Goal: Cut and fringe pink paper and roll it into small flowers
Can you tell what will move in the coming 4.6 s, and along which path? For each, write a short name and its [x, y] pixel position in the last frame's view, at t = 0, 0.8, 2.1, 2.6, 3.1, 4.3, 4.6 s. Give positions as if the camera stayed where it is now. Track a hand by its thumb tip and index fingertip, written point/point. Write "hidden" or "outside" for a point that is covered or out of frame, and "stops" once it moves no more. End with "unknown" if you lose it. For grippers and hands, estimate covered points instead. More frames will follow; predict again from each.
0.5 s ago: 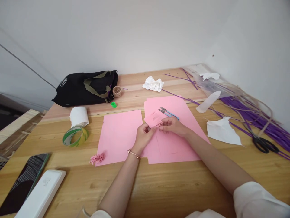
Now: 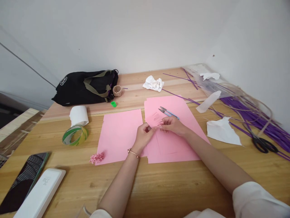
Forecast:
right hand: [158, 127]/[161, 127] [159, 132]/[161, 128] [163, 121]/[164, 125] stops

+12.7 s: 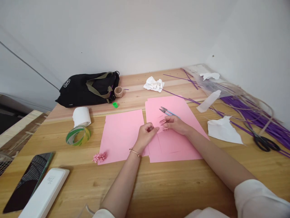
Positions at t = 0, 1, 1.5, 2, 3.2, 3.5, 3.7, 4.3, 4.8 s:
left hand: [158, 128]/[152, 133] [159, 126]/[158, 129] [158, 126]/[158, 127] [158, 127]/[158, 128] stops

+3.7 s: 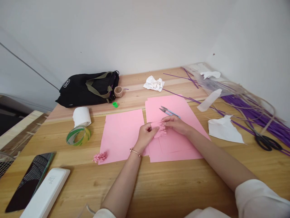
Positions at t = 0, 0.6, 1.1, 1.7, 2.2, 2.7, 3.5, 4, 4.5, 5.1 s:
right hand: [162, 125]/[160, 124] [161, 125]/[162, 126] [162, 124]/[161, 125] [162, 124]/[162, 125] [162, 124]/[163, 126] [162, 124]/[162, 127] [161, 126]/[163, 127] [162, 128]/[165, 128] [162, 131]/[166, 128] [164, 131]/[159, 126]

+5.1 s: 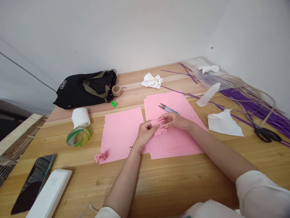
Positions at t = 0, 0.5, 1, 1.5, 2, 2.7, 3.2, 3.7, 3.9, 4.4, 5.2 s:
right hand: [164, 128]/[159, 123] [162, 125]/[160, 123] [161, 124]/[159, 122] [161, 123]/[160, 122] [161, 124]/[159, 123] [161, 123]/[162, 123] [161, 127]/[163, 124] [161, 128]/[158, 124] [160, 126]/[160, 123] [160, 124]/[159, 121] [159, 123]/[160, 123]

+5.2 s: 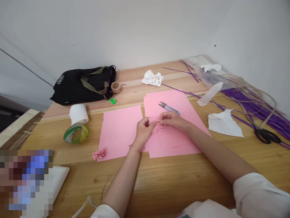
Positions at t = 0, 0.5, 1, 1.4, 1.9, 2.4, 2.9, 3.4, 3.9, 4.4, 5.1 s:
small fringed pink paper piece: [156, 124] [156, 123] [155, 123] [156, 123] [156, 124] [156, 124] [156, 124] [152, 121] [149, 121] stops
left hand: [157, 121]/[154, 123] [156, 121]/[154, 122] [156, 121]/[154, 122] [156, 121]/[155, 122] [157, 121]/[154, 122] [158, 122]/[156, 122] [158, 121]/[155, 123] [152, 118]/[151, 118] [149, 116]/[148, 116] stops
right hand: [158, 122]/[160, 122] [158, 120]/[160, 121] [160, 122]/[161, 119] [160, 122]/[160, 119] [160, 121]/[160, 120] [159, 123]/[159, 120] [159, 123]/[159, 121] [154, 112]/[156, 116] [150, 115]/[150, 115] stops

